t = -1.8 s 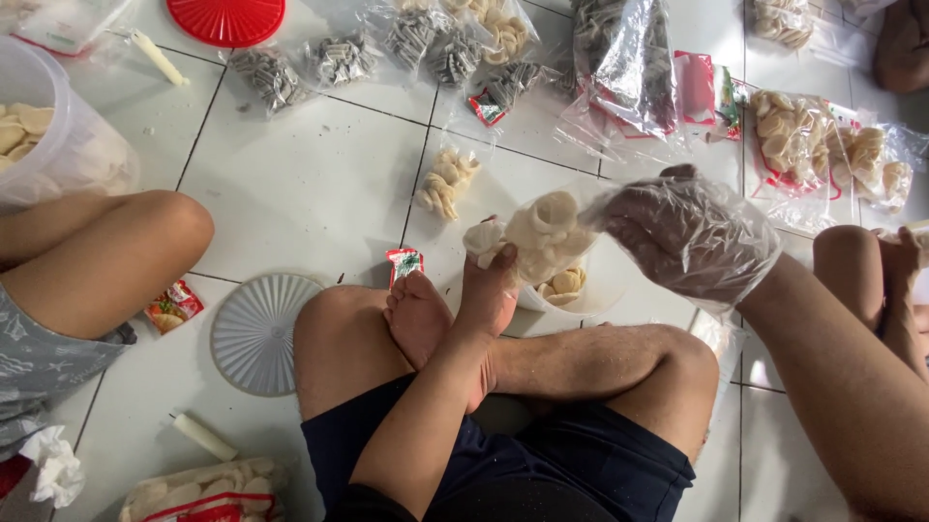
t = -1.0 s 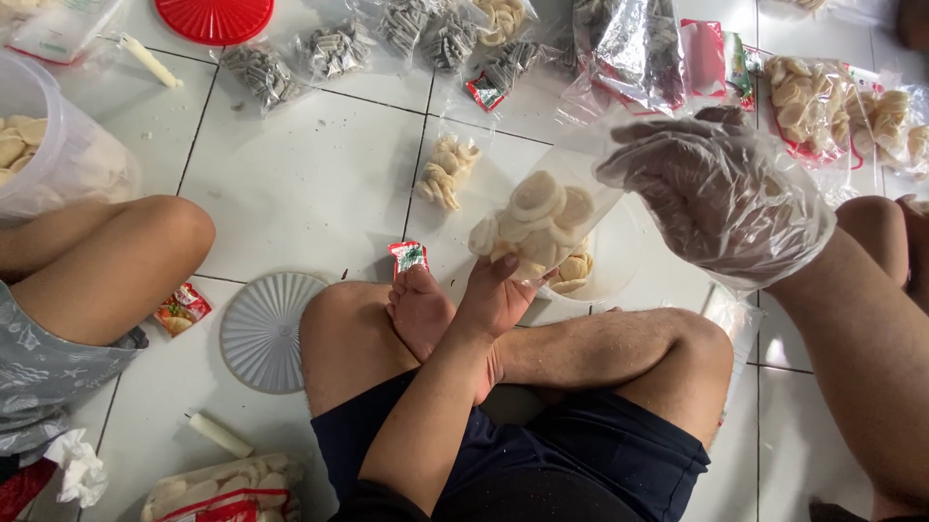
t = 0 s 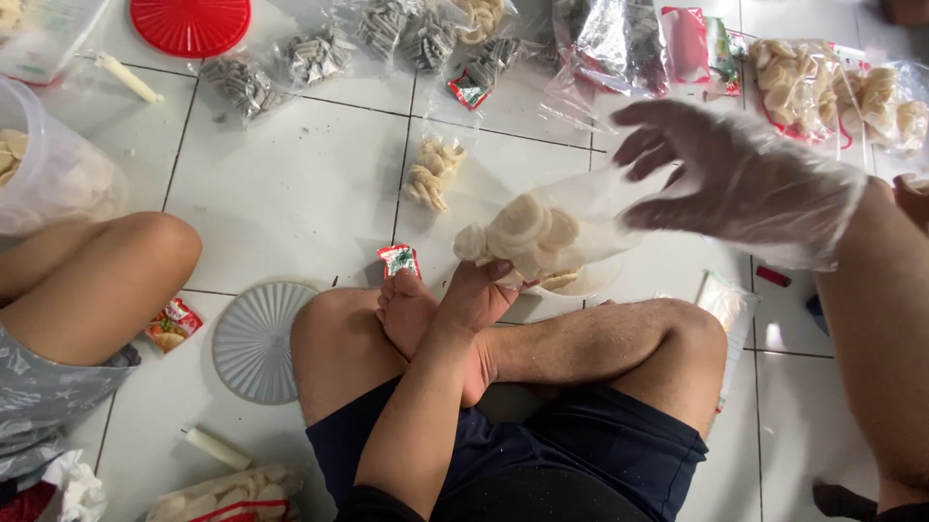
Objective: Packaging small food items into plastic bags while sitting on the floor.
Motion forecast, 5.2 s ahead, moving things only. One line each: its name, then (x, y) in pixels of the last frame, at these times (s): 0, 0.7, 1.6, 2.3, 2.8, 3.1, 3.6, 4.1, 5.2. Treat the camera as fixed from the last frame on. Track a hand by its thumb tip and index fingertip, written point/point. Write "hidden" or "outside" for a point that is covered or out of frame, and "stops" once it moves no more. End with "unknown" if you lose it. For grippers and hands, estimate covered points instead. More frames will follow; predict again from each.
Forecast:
clear plastic bag filled with round crackers: (537, 229) (535, 216) (436, 202) (498, 196) (498, 190) (495, 197) (501, 197) (508, 200) (555, 223)
handful of round pale crackers: hidden hidden hidden hidden hidden hidden hidden (544, 296) (652, 193)
left hand: (507, 266)/(516, 231) (499, 266)/(510, 225) (422, 251)/(443, 212) (446, 250)/(466, 205) (463, 246)/(476, 207) (463, 247)/(472, 212) (472, 248)/(480, 213) (483, 251)/(486, 210) (508, 267)/(511, 221)
right hand: (634, 221)/(622, 112) (681, 79)/(670, 94) (557, 314)/(556, 299) (565, 256)/(554, 236) (553, 258)/(549, 241) (537, 289)/(542, 282) (531, 291)/(542, 279) (543, 291)/(534, 275) (697, 193)/(701, 182)

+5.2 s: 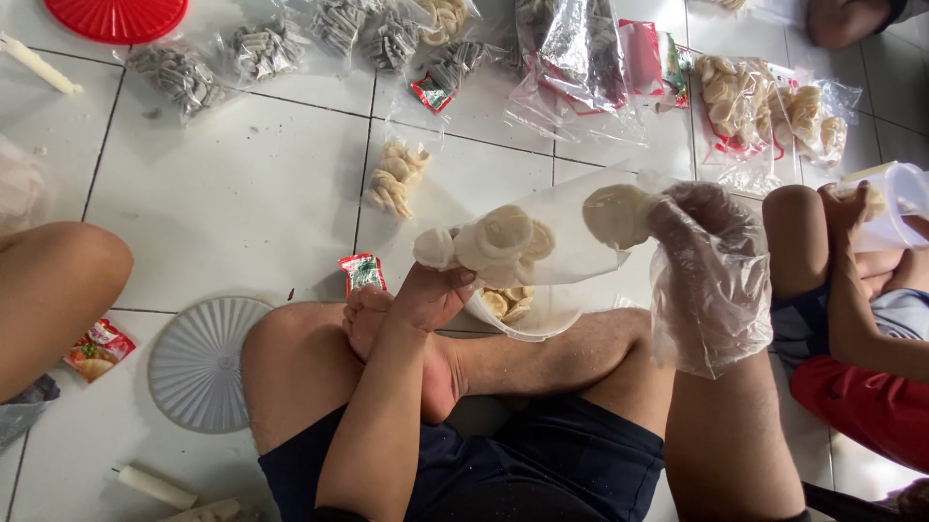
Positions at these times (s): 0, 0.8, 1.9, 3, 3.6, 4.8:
clear plastic bag filled with round crackers: (520, 239) (528, 253) (512, 265) (477, 321) (468, 293) (399, 190)
handful of round pale crackers: (617, 215) (561, 254) hidden hidden hidden hidden
left hand: (471, 281)/(474, 233) (468, 287)/(476, 240) (444, 286)/(451, 233) (456, 301)/(446, 309) (466, 249)/(463, 248) (420, 128)/(410, 148)
right hand: (659, 217)/(662, 207) (617, 239)/(627, 186) (626, 243)/(651, 240) (516, 280)/(511, 286) (517, 235)/(508, 247) (561, 251)/(570, 237)

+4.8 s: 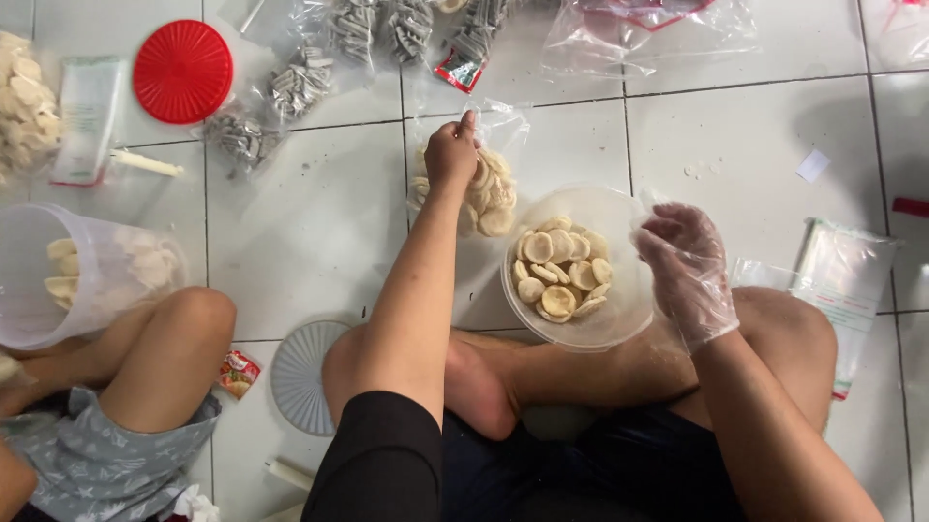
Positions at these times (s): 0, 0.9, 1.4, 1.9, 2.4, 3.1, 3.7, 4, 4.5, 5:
clear plastic bag filled with round crackers: (476, 180) (438, 182) stops
empty clear plastic bag: hidden hidden hidden (799, 303) (890, 402) (553, 464) (370, 420) (404, 425) (479, 482) outside
clear round plastic tub of crackers: (578, 267) (578, 267) (578, 267) (578, 267) (578, 267) (578, 267) (569, 225) (603, 247) stops
left hand: (473, 115)/(474, 135) (381, 240)/(348, 217) (340, 355)/(333, 348) (450, 410)/(450, 402) (568, 466)/(563, 411) (483, 443)/(481, 452) (283, 398)/(278, 410) (355, 411)/(345, 408) (454, 458)/(436, 452) outside
right hand: (636, 230)/(652, 207) (621, 213)/(627, 194) (849, 310)/(860, 307) (762, 363)/(778, 354) (795, 441)/(866, 387) (620, 506)/(625, 416) (634, 223)/(635, 201) (650, 264)/(692, 224) (523, 441)/(524, 430) outside

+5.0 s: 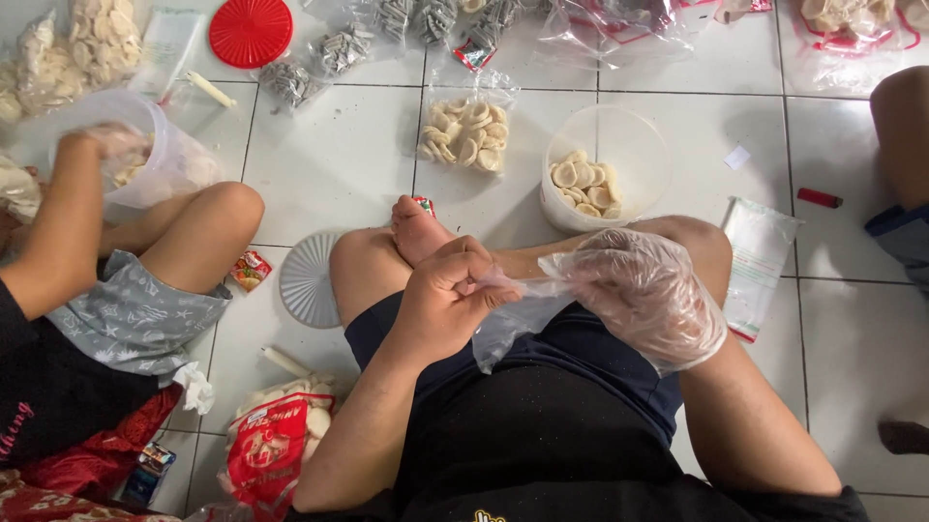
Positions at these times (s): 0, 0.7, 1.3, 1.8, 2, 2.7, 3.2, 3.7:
empty clear plastic bag: (517, 313) (559, 311) (559, 327) (549, 333) (531, 324) (530, 211) (514, 193) (529, 198)
left hand: (518, 283)/(499, 290) (511, 286)/(530, 279) (523, 309)/(535, 274) (529, 311)/(537, 261) (530, 292)/(505, 256) (496, 222)/(491, 215) (499, 203)/(501, 200) (514, 198)/(511, 203)
right hand: (572, 285)/(582, 263) (635, 303)/(618, 231) (591, 317)/(561, 242) (577, 324)/(558, 242) (570, 302)/(562, 215) (580, 216)/(592, 169) (554, 202)/(546, 184) (579, 197)/(584, 185)

